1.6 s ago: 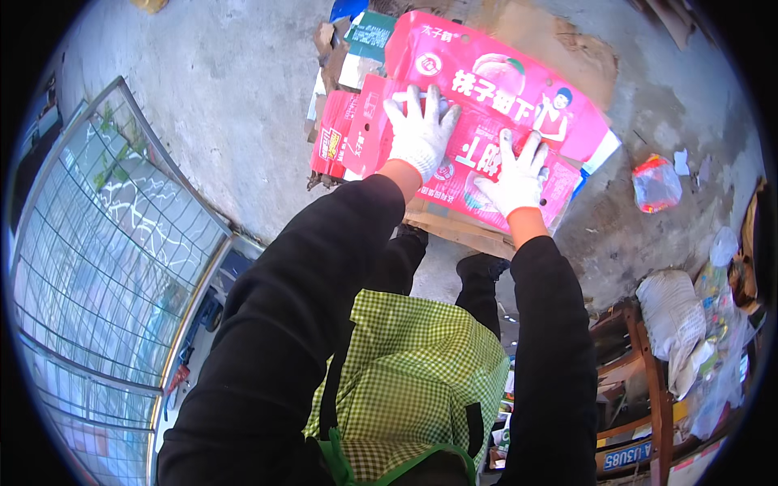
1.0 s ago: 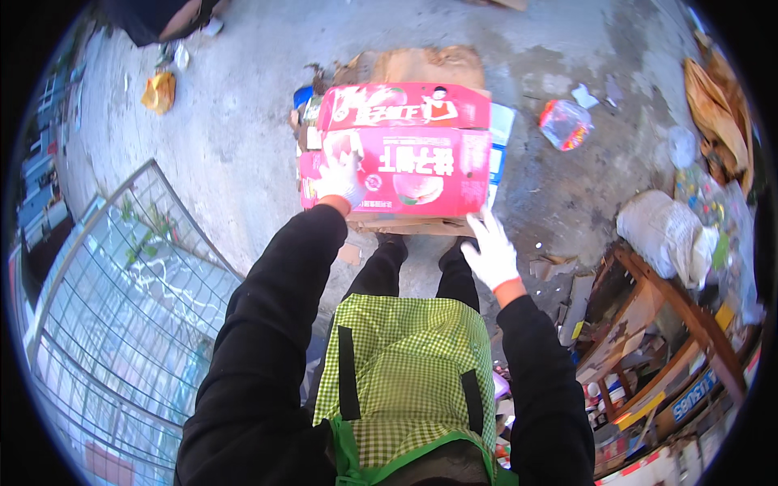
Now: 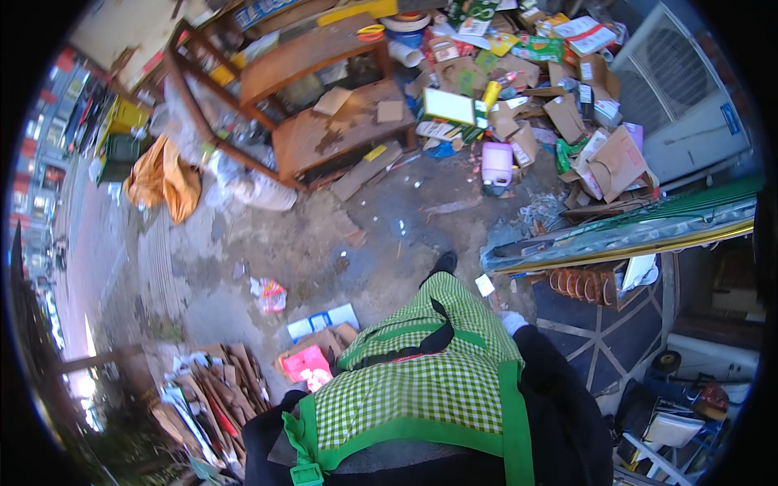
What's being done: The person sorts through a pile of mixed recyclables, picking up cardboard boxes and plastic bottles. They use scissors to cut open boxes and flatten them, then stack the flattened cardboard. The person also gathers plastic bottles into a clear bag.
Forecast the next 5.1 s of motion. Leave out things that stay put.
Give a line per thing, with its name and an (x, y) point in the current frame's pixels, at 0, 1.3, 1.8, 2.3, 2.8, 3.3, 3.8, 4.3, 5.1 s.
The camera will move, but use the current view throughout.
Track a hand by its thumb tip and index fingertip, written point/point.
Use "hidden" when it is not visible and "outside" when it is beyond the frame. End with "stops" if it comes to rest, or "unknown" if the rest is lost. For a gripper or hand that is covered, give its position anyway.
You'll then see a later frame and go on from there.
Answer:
green and yellow beer carton: (451, 114) (438, 94) (444, 90) (397, 71) (354, 67) (352, 79) (365, 82) (362, 59) (384, 75)
left hand: (315, 386)/(310, 385) (429, 135)/(426, 141) (458, 115)/(447, 123) (413, 79)/(371, 80) (371, 78)/(331, 92) (349, 86)/(322, 89) (344, 97)/(336, 96) (366, 63)/(349, 52) (376, 85)/(357, 75)
right hand: (493, 318)/(493, 316) (459, 96)/(458, 92) (466, 98)/(456, 84) (427, 79)/(424, 56) (362, 68)/(358, 53) (358, 73)/(353, 66) (372, 72)/(368, 57) (376, 77)/(378, 54) (395, 77)/(408, 79)

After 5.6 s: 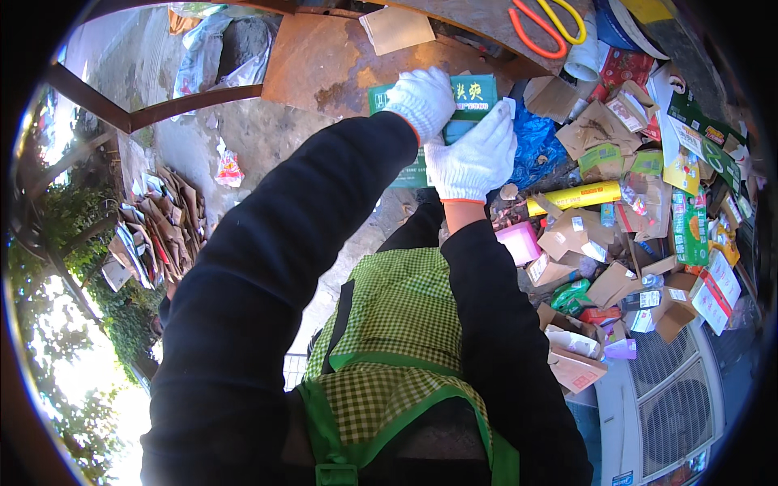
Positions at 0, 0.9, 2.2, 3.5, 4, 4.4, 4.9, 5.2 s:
green and yellow beer carton: (438, 125) (452, 182) (422, 185) (381, 157) (370, 285) (240, 347) (214, 379) (219, 316)
left hand: (441, 97)/(433, 83) (392, 192)/(393, 177) (422, 273)/(425, 245) (369, 228)/(379, 218) (350, 347)/(359, 311) (302, 403)/(294, 384) (234, 406)/(233, 391) (237, 339)/(238, 331)
right hand: (438, 131)/(508, 104) (512, 214)/(544, 189) (527, 213)/(589, 205) (421, 237)/(445, 204) (477, 228)/(478, 233) (243, 286)/(260, 270) (199, 341)/(199, 322) (197, 277)/(194, 263)

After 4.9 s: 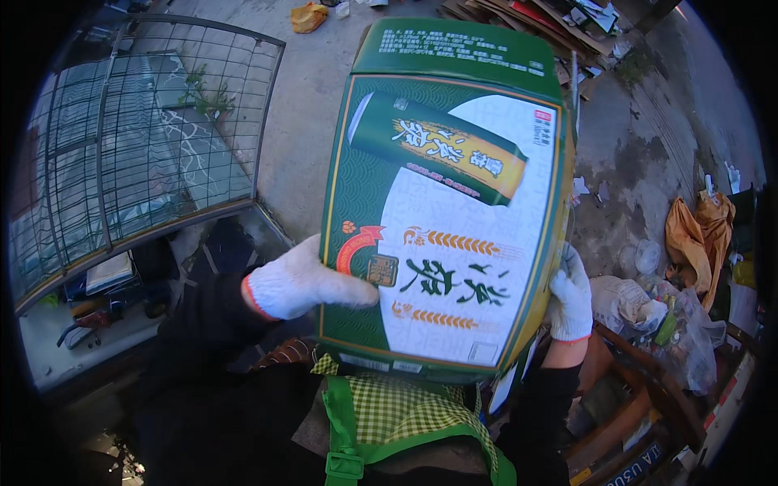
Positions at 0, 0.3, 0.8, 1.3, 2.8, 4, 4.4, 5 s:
green and yellow beer carton: (444, 200) (493, 183) (439, 115) (444, 133) (458, 144) stops
torn brown cardboard with white label: (407, 446) (407, 446) (407, 446) (407, 446) (407, 446) (407, 446) (407, 442) (462, 446)
left hand: (374, 300)/(390, 255) (454, 223)/(456, 214) (441, 164)/(442, 166) (433, 145)/(441, 129) (397, 110)/(402, 104) (462, 419)/(463, 411) (405, 414)/(407, 406) (423, 432)/(427, 425)
right hand: (553, 272)/(554, 242) (564, 203)/(571, 193) (448, 123)/(460, 105) (442, 151)/(450, 135) (308, 293)/(308, 293) (354, 436)/(352, 430) (401, 451)/(395, 445) (442, 469)/(444, 462)

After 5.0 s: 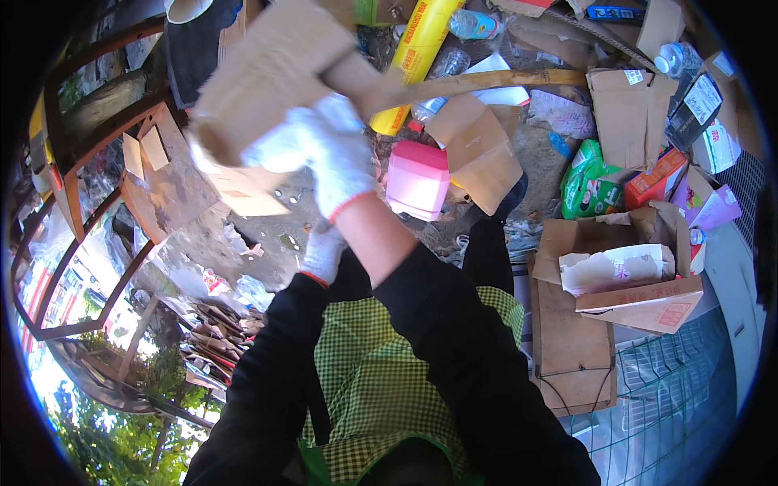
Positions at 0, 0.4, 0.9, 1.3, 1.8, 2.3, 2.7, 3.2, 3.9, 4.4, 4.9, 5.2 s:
torn brown cardboard with white label: (280, 97) (262, 80) stops
pink plastic jug: (417, 180) (417, 180) (435, 186) (440, 182) (390, 157) (340, 190) (334, 194) (325, 193) (302, 282) (279, 280) (263, 259) (268, 246)
clear bottle with teal label: (474, 24) (474, 24) (467, 32) (478, 144) (410, 181) (352, 218) (316, 225) (317, 231) (303, 354) (266, 336) (242, 313) (248, 297)
clear water bottle with blue label and red cap: (440, 79) (440, 79) (440, 79) (440, 79) (440, 79) (440, 79) (440, 79) (417, 119) (350, 294) (492, 30) outside outside
left hand: (350, 222)/(348, 207) (377, 212)/(374, 205) (418, 212)/(405, 197) (415, 217)/(413, 211) (379, 196)/(386, 194) (375, 246)/(358, 212) (329, 252)/(344, 233) (327, 254)/(338, 234) (331, 371)/(361, 322) (294, 355)/(308, 301) (252, 335)/(252, 303) (256, 319)/(262, 288)
right hand: (294, 122)/(305, 119) (453, 110)/(458, 95) (473, 49)/(476, 31) (484, 165)/(489, 146) (414, 192)/(424, 175) (359, 227)/(376, 195) (402, 105)/(413, 108) (408, 156)/(413, 150) (382, 367)/(374, 344) (539, 76)/(556, 23) outside outside

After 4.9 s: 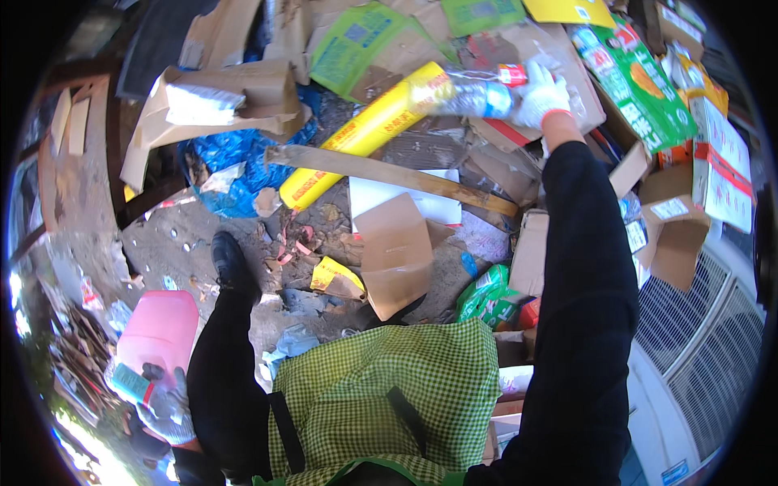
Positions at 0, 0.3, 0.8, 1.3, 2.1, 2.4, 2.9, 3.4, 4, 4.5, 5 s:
pink plastic jug: (158, 337) (166, 327) (206, 332) (201, 329) (252, 348) (150, 371) (181, 442) (194, 476) (65, 408) hidden hidden
clear bottle with teal label: (130, 383) (139, 371) (174, 349) (170, 351) (218, 388) (156, 412) (178, 436) (188, 473) (65, 413) hidden hidden
clear water bottle with blue label and red cap: (462, 97) (454, 96) (635, 143) (596, 152) (621, 392) (48, 335) hidden hidden hidden hidden hidden
clear bottle with red label: (498, 75) (501, 96) (578, 132) (627, 166) hidden hidden (52, 380) hidden hidden hidden hidden
clear bottle with narrow blue label: (628, 207) (628, 207) (628, 207) (628, 207) (682, 435) outside hidden hidden hidden hidden hidden
left hand: (140, 407)/(139, 371) (146, 396)/(153, 362) (183, 377)/(187, 345) (178, 375)/(185, 347) (217, 443)/(272, 375) (160, 456)/(196, 405) (183, 443)/(185, 433) (185, 472)/(185, 465) (65, 414)/(66, 409) unknown
right hand: (516, 114)/(518, 95) (507, 132)/(524, 113) (588, 172)/(596, 178) (570, 195)/(581, 197) outside outside/(250, 479) outside/(123, 461) unknown

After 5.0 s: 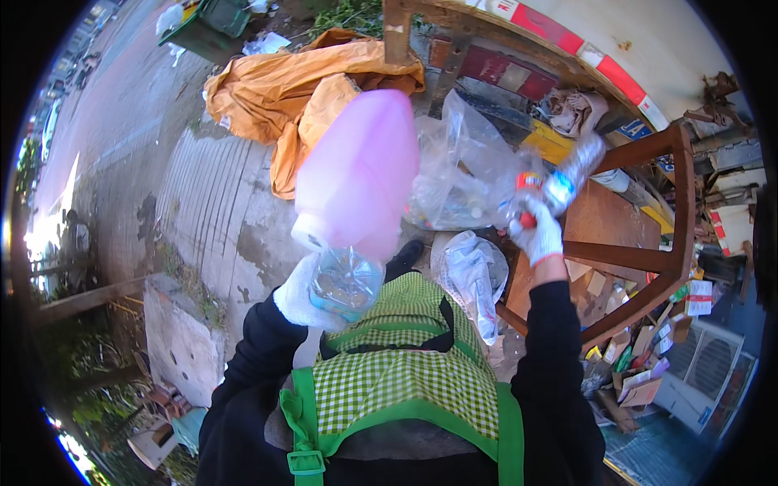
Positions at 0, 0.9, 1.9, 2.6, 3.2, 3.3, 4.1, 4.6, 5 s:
pink plastic jug: (359, 170) (426, 148) (439, 143) (501, 162) (496, 166) (497, 167) (525, 163) (506, 157) (537, 190)
clear bottle with teal label: (345, 282) (429, 179) (418, 190) (470, 163) (445, 126) (450, 127) (455, 140) (460, 150) hidden
clear water bottle with blue label and red cap: (571, 173) (509, 205) (503, 174) hidden hidden hidden hidden hidden hidden
clear bottle with red label: (528, 177) (470, 182) (484, 159) hidden hidden hidden hidden hidden hidden
large clear plastic bag: (462, 170) (462, 170) (454, 172) (483, 176) (476, 169) (479, 169) (481, 155) (471, 147) (515, 180)
left hand: (350, 314)/(364, 272) (424, 192)/(415, 183) (406, 193)/(417, 175) (468, 154)/(486, 148) (391, 122)/(395, 118) (399, 111)/(403, 114) (414, 52)/(422, 52) (392, 66)/(398, 62) (446, 73)/(457, 28)
right hand: (529, 198)/(527, 196) (481, 248)/(483, 242) (511, 221)/(537, 217) (580, 232)/(572, 229) (612, 228)/(607, 237) (619, 225)/(616, 230) (623, 241)/(620, 238) (609, 224)/(610, 229) (432, 325)/(438, 324)

